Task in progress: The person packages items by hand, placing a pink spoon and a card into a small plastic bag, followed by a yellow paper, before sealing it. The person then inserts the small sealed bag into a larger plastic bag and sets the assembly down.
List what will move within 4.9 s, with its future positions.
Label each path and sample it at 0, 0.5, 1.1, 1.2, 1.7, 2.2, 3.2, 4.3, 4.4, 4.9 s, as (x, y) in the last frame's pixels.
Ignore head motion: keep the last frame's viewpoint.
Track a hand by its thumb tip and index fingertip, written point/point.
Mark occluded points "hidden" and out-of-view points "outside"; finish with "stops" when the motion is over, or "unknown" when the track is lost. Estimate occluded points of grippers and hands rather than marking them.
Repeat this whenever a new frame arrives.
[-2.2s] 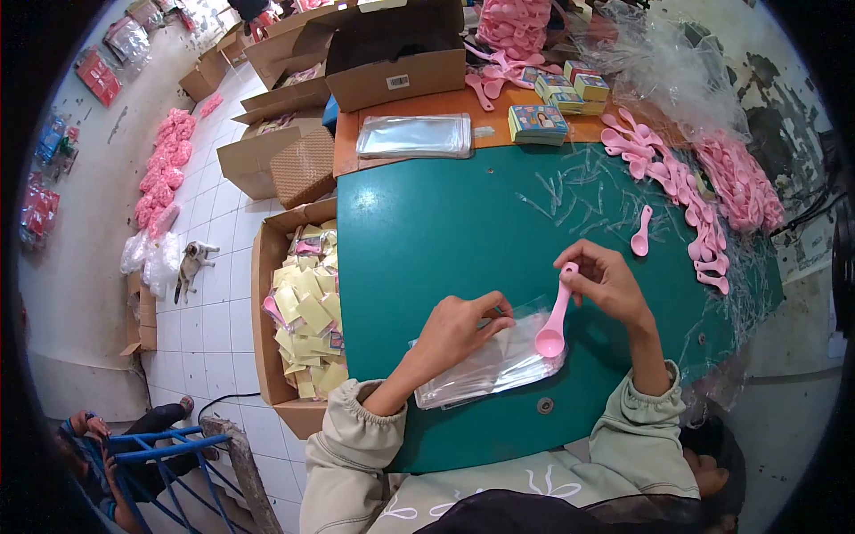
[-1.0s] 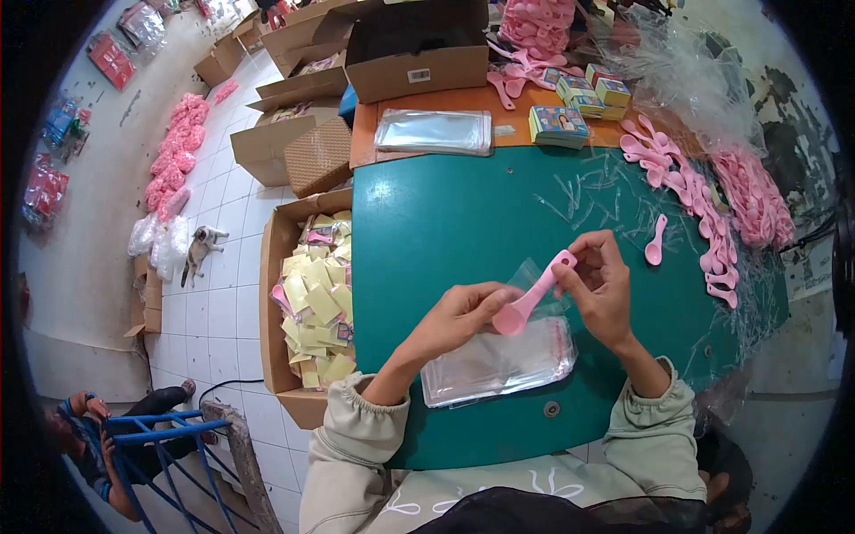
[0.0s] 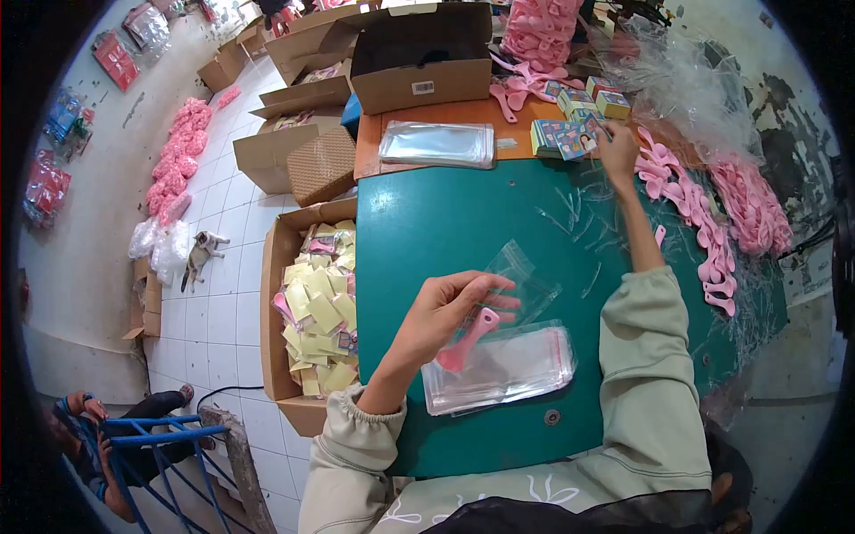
pink plastic spoon: (466, 343) (468, 342) (496, 352) (512, 330) (525, 307) (504, 262) hidden hidden (509, 283) (508, 278)
clear plastic bag: (501, 300) (496, 316) (518, 336) (526, 313) (533, 291) (490, 251) (488, 251) (492, 259) stops
picture card with yellow back: (577, 140) (554, 283) (527, 321) (517, 302) (515, 282) (490, 223) (489, 236) stops
left hand: (488, 276)/(509, 287) (497, 282)/(510, 294) (521, 320)/(519, 274) (494, 324)/(498, 278) (491, 313)/(488, 255) (481, 293)/(470, 260) (471, 284)/(471, 262) (489, 299)/(488, 268) (486, 296)/(487, 269) (480, 284)/(493, 280)
right hand: (595, 127)/(599, 129) (582, 276)/(585, 265) (545, 320)/(557, 306) (553, 302)/(570, 297) (548, 279)/(558, 280) (518, 299)/(515, 267) (498, 310)/(502, 299) (505, 329)/(512, 318) (535, 332)/(538, 318) (536, 294)/(533, 257)

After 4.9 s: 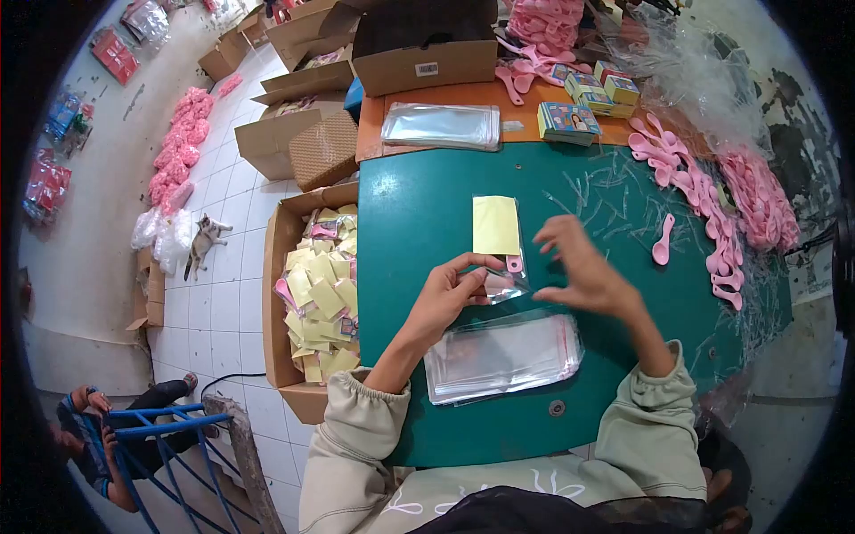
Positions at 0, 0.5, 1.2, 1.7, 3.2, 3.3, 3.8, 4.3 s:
pink plastic spoon: (514, 263) (524, 259) (519, 264) (459, 269) hidden hidden hidden hidden
clear plastic bag: (498, 246) (501, 235) (494, 236) (441, 234) hidden hidden hidden hidden
picture card with yellow back: (496, 226) (499, 227) (491, 230) (438, 226) hidden hidden hidden hidden
pink plastic spoon: (663, 240) (663, 240) (663, 240) (663, 240) (560, 250) (556, 256) (490, 302) (482, 293)
clear plastic bag: hidden hidden hidden hidden (512, 290) (513, 288) (503, 274) (498, 272)
left hand: (485, 269)/(498, 265) (496, 279)/(492, 272) (486, 266)/(477, 258) (428, 268)/(420, 234) (515, 281)/(510, 259) (516, 276)/(512, 254) (504, 231)/(526, 243) (489, 231)/(511, 244)
right hand: (543, 280)/(540, 242) (529, 268)/(532, 260) (525, 251)/(532, 250) (580, 230)/(578, 216) (591, 212)/(604, 206) (584, 217)/(598, 210) (558, 243)/(542, 231) (592, 113)/(605, 113)

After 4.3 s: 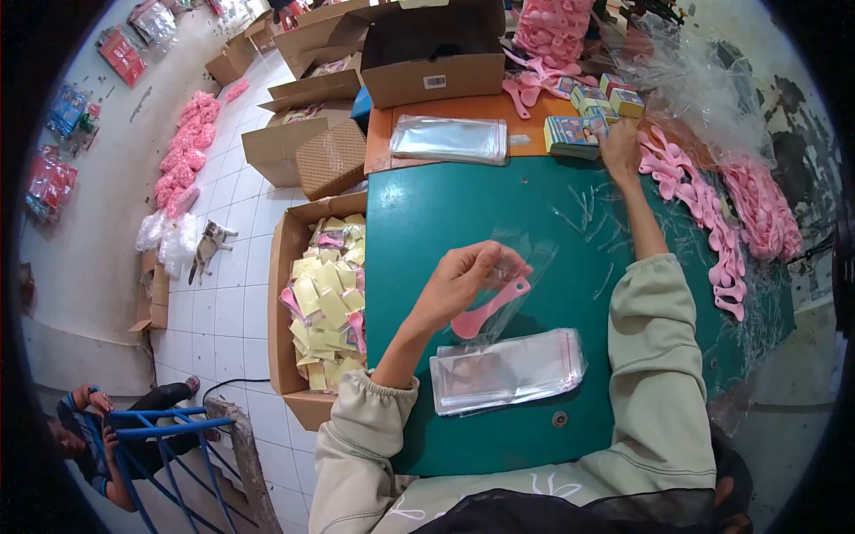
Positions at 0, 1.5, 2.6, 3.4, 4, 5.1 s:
pink plastic spoon: (489, 308) (512, 340) (490, 227) (504, 267) (512, 291) (523, 292)
clear plastic bag: (505, 287) (532, 325) (523, 253) (497, 260) (502, 275) (507, 262)
picture card with yellow back: (574, 131) (537, 318) (504, 230) (497, 247) (501, 254) (507, 255)
left hand: (497, 247)/(518, 260) (530, 320)/(529, 265) (487, 282)/(476, 249) (481, 302)/(470, 267) (489, 305)/(490, 279) (495, 305)/(485, 299)
right hand: (597, 127)/(610, 127) (550, 322)/(563, 306) (531, 273)/(533, 240) (500, 323)/(501, 312) (642, 238)/(641, 232) (532, 286)/(534, 284)

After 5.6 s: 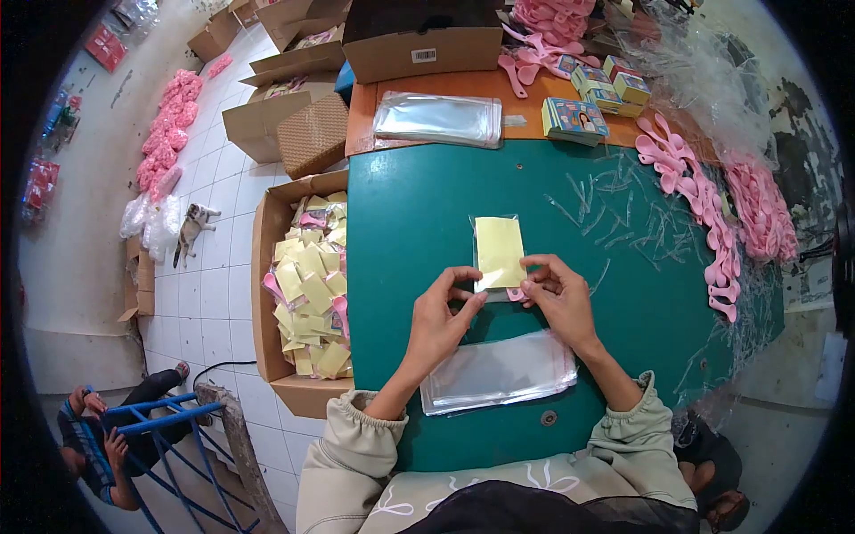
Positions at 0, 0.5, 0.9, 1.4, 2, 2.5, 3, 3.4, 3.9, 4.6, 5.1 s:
pink plastic spoon: (516, 292) (340, 308) hidden hidden hidden hidden hidden hidden hidden hidden hidden
clear plastic bag: (498, 258) (311, 276) hidden hidden hidden hidden hidden hidden hidden hidden hidden
picture card with yellow back: (498, 252) (307, 270) hidden hidden hidden hidden hidden hidden hidden hidden hidden
pink plastic spoon: hidden hidden (649, 178) (621, 218) (578, 287) (527, 288) (611, 299) (591, 347) (589, 317) (551, 316) (508, 319)
clear plastic bag: hidden hidden hidden hidden hidden hidden (510, 363) (505, 355) (518, 342) (534, 302) (524, 286)
left hand: (483, 298)/(476, 278) (299, 319)/(283, 287) (301, 357)/(294, 348) (306, 255)/(306, 238) (565, 313)/(569, 301) (524, 319)/(529, 311) (538, 350)/(531, 330) (529, 337)/(524, 327) (526, 327)/(525, 309) (532, 295)/(537, 296) (504, 266)/(530, 275)
right hand: (524, 283)/(523, 267) (664, 144)/(659, 131) (664, 175)/(660, 166) (658, 220)/(635, 212) (611, 264)/(597, 261) (685, 164)/(684, 141) (646, 265)/(645, 252) (614, 326)/(622, 310) (642, 293)/(652, 295) (602, 290)/(598, 285) (590, 115)/(604, 123)

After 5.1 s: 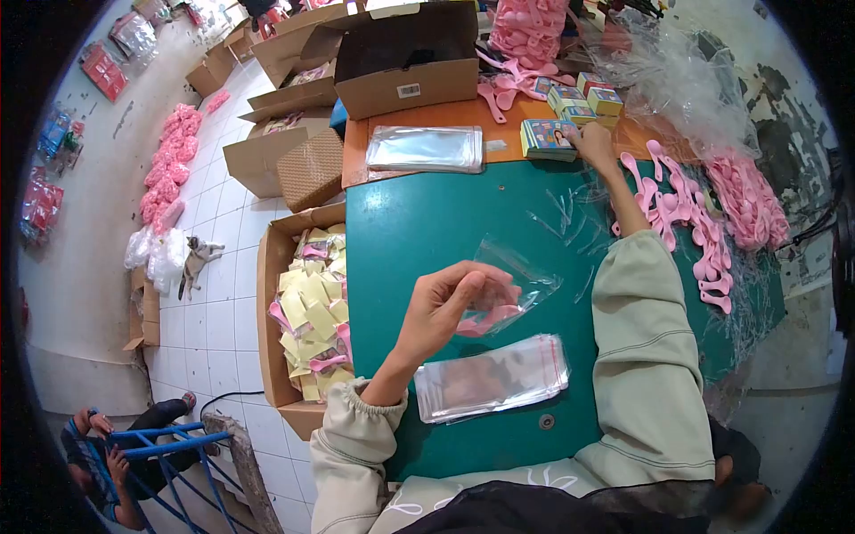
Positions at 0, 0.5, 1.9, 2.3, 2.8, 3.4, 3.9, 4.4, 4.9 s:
pink plastic spoon: (489, 319) (475, 321) (506, 267) (485, 278) (487, 279) (493, 288) (500, 285) (498, 291) (496, 293)
clear plastic bag: (501, 288) (493, 283) (522, 263) (467, 265) (467, 264) (478, 277) (486, 279) (474, 262) (473, 264)
picture card with yellow back: (548, 133) (550, 169) (501, 253) (462, 245) (464, 248) (473, 253) (477, 254) (472, 258) (472, 258)
left hand: (480, 272)/(507, 279) (476, 263)/(498, 270) (466, 293)/(447, 250) (464, 313)/(449, 274) (462, 310)/(443, 271) (463, 308)/(464, 274) (465, 311)/(466, 298) (470, 305)/(463, 301) (468, 303)/(459, 298)
right hand: (566, 132)/(580, 138) (581, 157)/(577, 155) (533, 263)/(543, 255) (497, 321)/(489, 302) (476, 334)/(479, 323) (634, 228)/(634, 201) (512, 302)/(513, 290) (509, 279)/(507, 281) (506, 276)/(508, 270)

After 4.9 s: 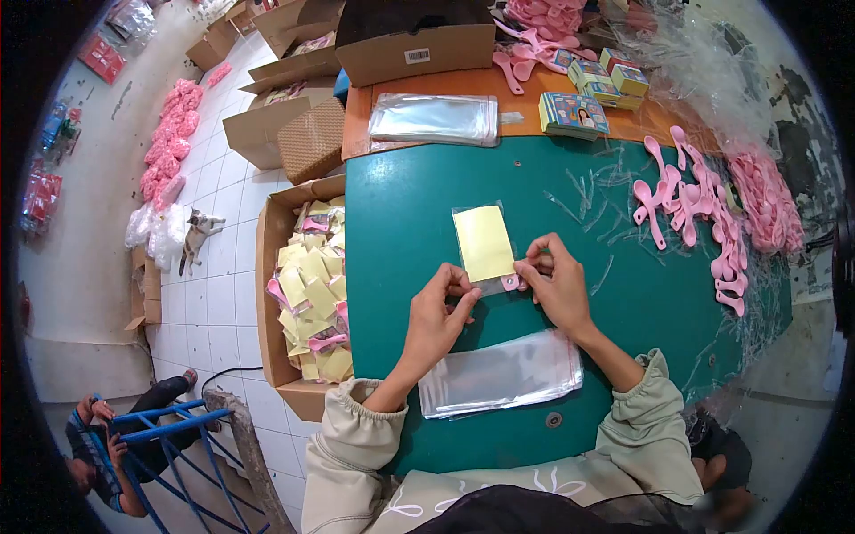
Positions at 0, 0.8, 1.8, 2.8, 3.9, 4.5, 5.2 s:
pink plastic spoon: (649, 211) (645, 206) (592, 347) (503, 344) (479, 322) (515, 334) (521, 310)
clear plastic bag: hidden hidden (513, 331) (514, 310) (502, 290) (538, 317) (546, 298)
picture card with yellow back: hidden hidden hidden hidden (566, 261) (527, 305) (522, 290)
left hand: (478, 291)/(468, 285) (303, 331)/(286, 310) (521, 326)/(514, 315) (522, 280)/(542, 287) (499, 265)/(519, 272) (503, 315)/(502, 261) (483, 304)/(473, 241)
right hand: (521, 263)/(522, 257) (656, 225)/(664, 219) (620, 318)/(625, 310) (582, 321)/(569, 285) (604, 242)/(609, 228) (558, 307)/(566, 294) (563, 293)/(567, 283)

